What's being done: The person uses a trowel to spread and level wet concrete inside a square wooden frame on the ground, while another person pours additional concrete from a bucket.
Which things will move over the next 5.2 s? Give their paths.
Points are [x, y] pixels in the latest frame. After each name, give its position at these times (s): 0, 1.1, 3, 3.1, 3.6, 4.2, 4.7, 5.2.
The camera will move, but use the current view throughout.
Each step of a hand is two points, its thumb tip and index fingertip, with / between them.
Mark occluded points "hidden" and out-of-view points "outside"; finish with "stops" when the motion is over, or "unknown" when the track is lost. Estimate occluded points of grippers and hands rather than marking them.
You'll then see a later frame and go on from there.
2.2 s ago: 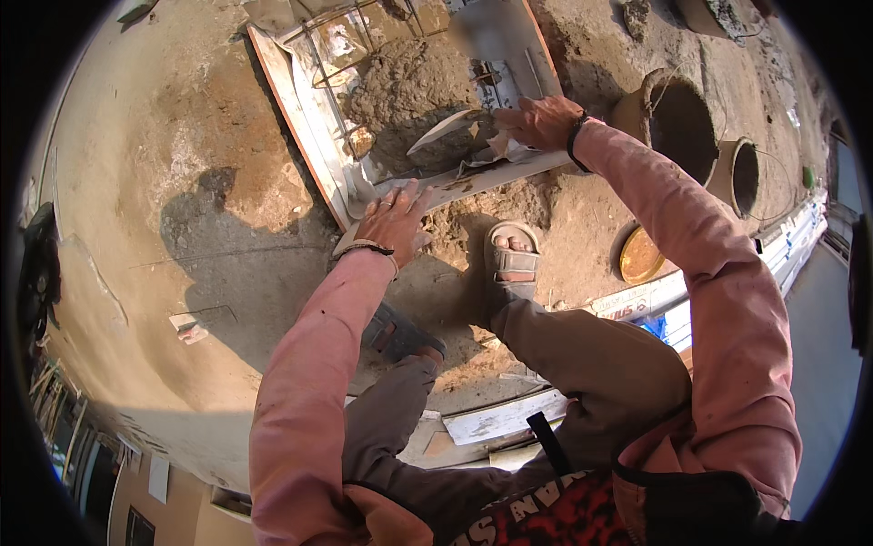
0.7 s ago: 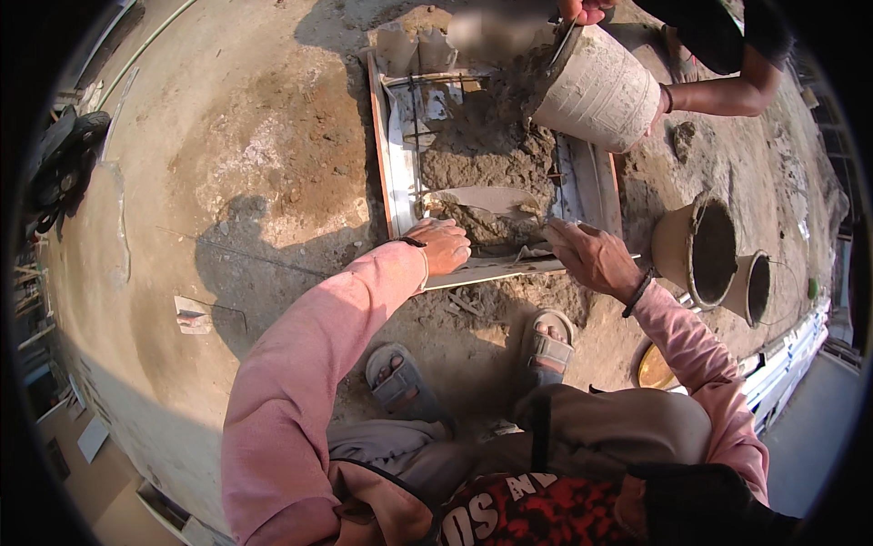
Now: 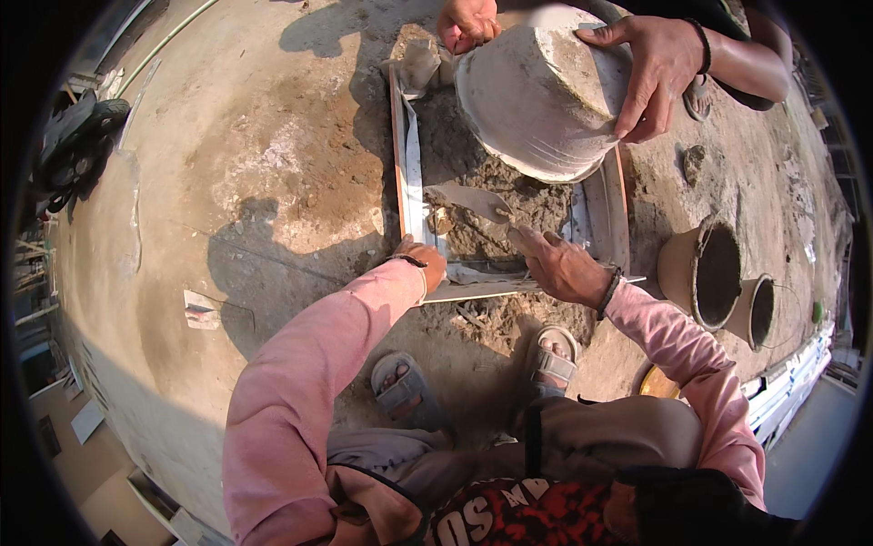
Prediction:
trowel with wooden handle: [488, 207] [465, 157] [444, 118] [446, 115] [479, 115] [458, 118] [447, 104] [503, 100]
left hand: [433, 279]/[426, 274] [425, 249]/[419, 251] [403, 139]/[403, 121] [400, 138]/[399, 121] [400, 140]/[395, 128] [399, 136]/[395, 129] [405, 138]/[402, 131] [392, 143]/[391, 128]
right hand: [538, 264]/[526, 230] [486, 192]/[486, 181] [450, 148]/[460, 159] [451, 148]/[457, 148] [474, 153]/[480, 151] [461, 157]/[464, 156] [456, 137]/[456, 136] [527, 121]/[528, 135]

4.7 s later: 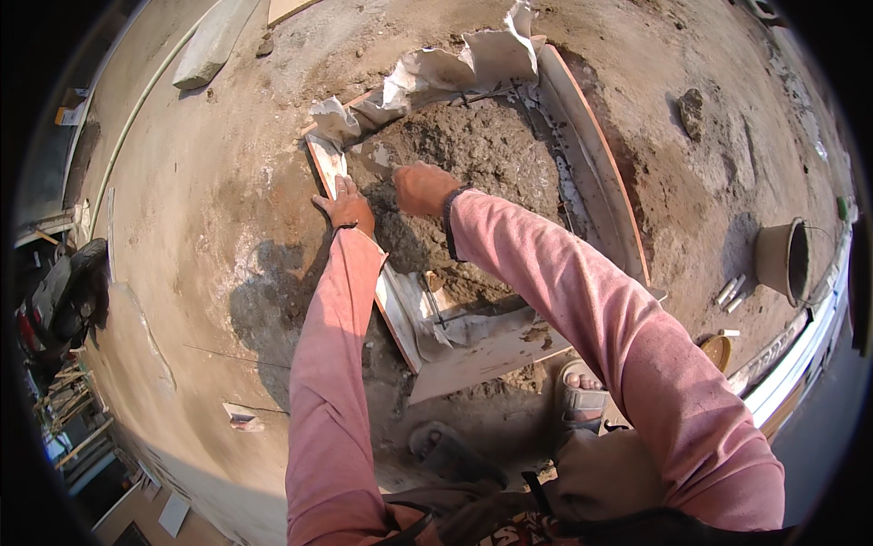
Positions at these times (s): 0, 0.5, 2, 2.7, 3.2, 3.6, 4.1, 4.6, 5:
trowel with wooden handle: [382, 158] [442, 129] [509, 162] [569, 121] [505, 150] [514, 131] [521, 113] [520, 128] [557, 173]
left hand: [361, 202]/[356, 193] [350, 212]/[343, 195] [506, 357]/[491, 326] [538, 356]/[540, 323] [517, 364]/[511, 334] [512, 364]/[506, 335] [517, 364]/[516, 331] stops
right hand: [406, 194]/[408, 189] [478, 144]/[486, 157] [558, 191]/[540, 179] [589, 137]/[577, 128] [544, 184]/[530, 174] [542, 179]/[539, 156] [541, 135]/[540, 134] [562, 151]/[557, 150] [599, 182]/[588, 176]

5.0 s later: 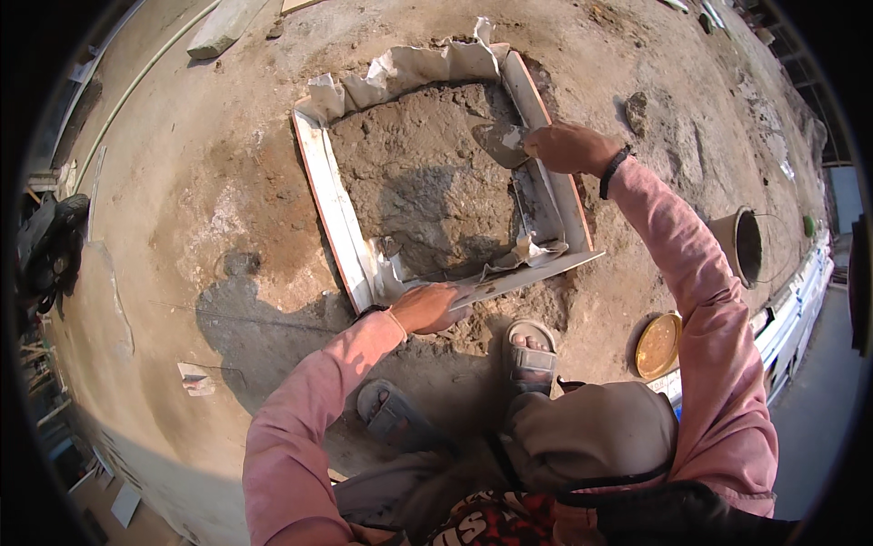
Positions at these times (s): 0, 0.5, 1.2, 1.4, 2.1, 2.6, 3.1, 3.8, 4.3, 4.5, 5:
trowel with wooden handle: [507, 143] [534, 186] [483, 143] [450, 131] [401, 167] [398, 187] [464, 211] [483, 209] [514, 200] [524, 160] [537, 163]
left hand: [472, 311]/[470, 288] [476, 308]/[469, 287] [472, 311]/[465, 285] [471, 314]/[461, 281] [403, 303]/[390, 300] [409, 301]/[391, 312] [408, 303]/[387, 320] [410, 308]/[393, 315] [440, 301]/[419, 310] stops
right hand: [543, 150]/[535, 148] [567, 199]/[557, 194] [547, 171]/[541, 159] [506, 146]/[498, 129] [458, 184]/[452, 173] [456, 199]/[451, 189] [529, 220]/[515, 208] [536, 203]/[523, 195] [578, 179]/[556, 175] [575, 152]/[551, 144] [592, 145]/[574, 140]

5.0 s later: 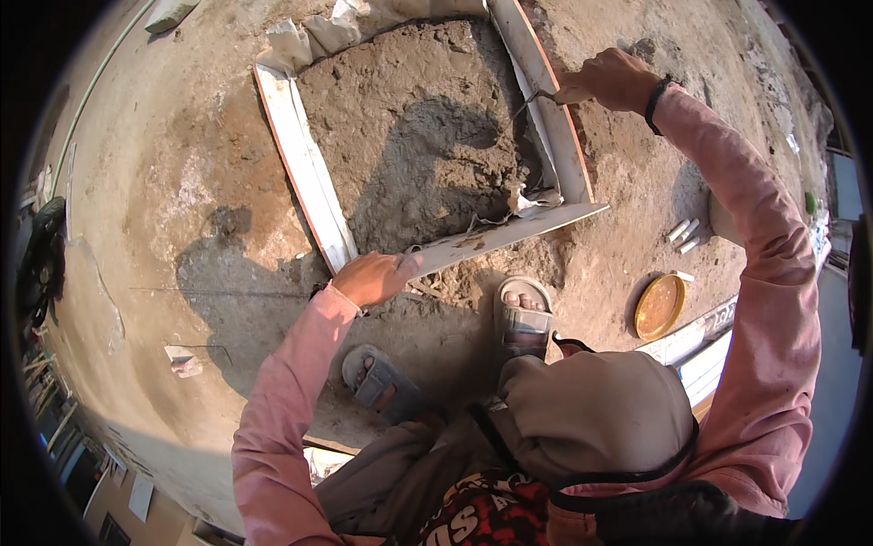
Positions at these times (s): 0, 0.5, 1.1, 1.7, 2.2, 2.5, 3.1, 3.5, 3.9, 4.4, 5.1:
trowel with wooden handle: [529, 104] [496, 88] [517, 121] [488, 107] [496, 40] [530, 103] [464, 32] [534, 123] [456, 181] [401, 212] [495, 174]
left hand: [420, 260]/[402, 266] [424, 263]/[403, 269] [419, 258]/[402, 262] [422, 259]/[400, 267] [424, 264]/[399, 269] [419, 258]/[396, 273] [403, 267]/[410, 260] [420, 254]/[394, 280] stops
right hand: [593, 87]/[573, 80] [559, 88]/[544, 78] [574, 80]/[548, 82] [559, 89]/[540, 85] [555, 68]/[537, 47] [569, 120]/[559, 105] [501, 47]/[498, 35] [581, 134]/[559, 123] [530, 186]/[502, 178] [462, 194]/[451, 190] [546, 164]/[535, 165]

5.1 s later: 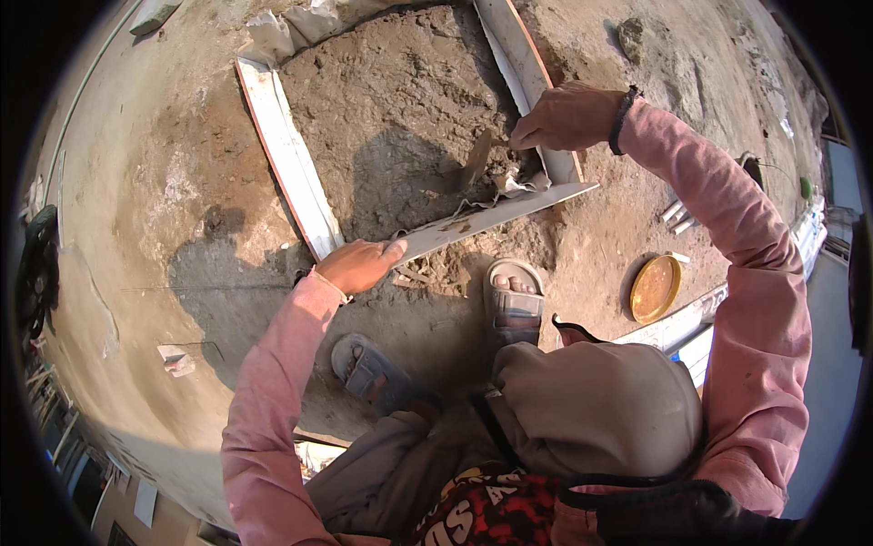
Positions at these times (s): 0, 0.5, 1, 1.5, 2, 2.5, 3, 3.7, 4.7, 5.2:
trowel with wooden handle: [480, 154] [522, 139] [539, 140] [544, 134] [527, 144] [535, 144] [537, 155] [643, 250] stops
short white pipe piece: [671, 210] [671, 210] [671, 210] [671, 210] [671, 210] [671, 210] [671, 210] [671, 210] [673, 212] [728, 194]
left hand: [408, 244]/[384, 264] [411, 245]/[391, 257] [401, 243]/[382, 262] [404, 243]/[383, 254] [402, 243]/[385, 255] [498, 193]/[501, 171] [522, 203]/[530, 202] [389, 198]/[386, 178] [300, 378]/[292, 326] [330, 469]/[309, 398]
right hand: [532, 141]/[521, 143] [583, 125]/[572, 130] [592, 139]/[580, 138] [587, 134]/[580, 132] [571, 134]/[572, 136] [588, 125]/[584, 127] [601, 141]/[600, 143] [660, 211]/[667, 213] [680, 208]/[681, 210] [698, 188]/[702, 186]

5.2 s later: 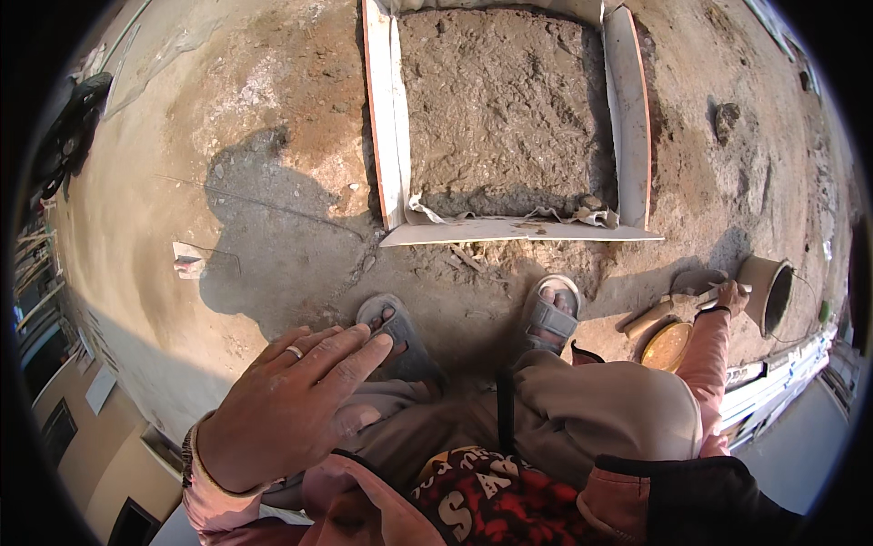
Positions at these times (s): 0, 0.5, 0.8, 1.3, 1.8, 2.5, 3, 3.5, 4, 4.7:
short white pipe piece: [743, 288] [471, 153] hidden hidden hidden [455, 179] [455, 179] [449, 180] hidden hidden
short white pipe piece: [714, 285] [714, 285] [714, 285] [714, 285] [714, 285] [714, 285] [714, 285] hidden hidden [734, 195]
left hand: [386, 420]/[390, 340] [403, 471]/[422, 401] [378, 495]/[383, 432] [390, 501]/[390, 428] [390, 495]/[391, 422] [385, 483]/[396, 413] [440, 275]/[455, 236] [448, 187]/[449, 162] [454, 178]/[455, 164] [449, 168]/[457, 154]
right hand: [719, 274]/[723, 274] [492, 142]/[494, 140] [460, 163]/[463, 160] [455, 176]/[457, 174] [449, 178]/[450, 175] [500, 153]/[501, 141] [725, 267]/[724, 269] [686, 308]/[686, 306] [700, 300]/[700, 301] [728, 222]/[733, 212]

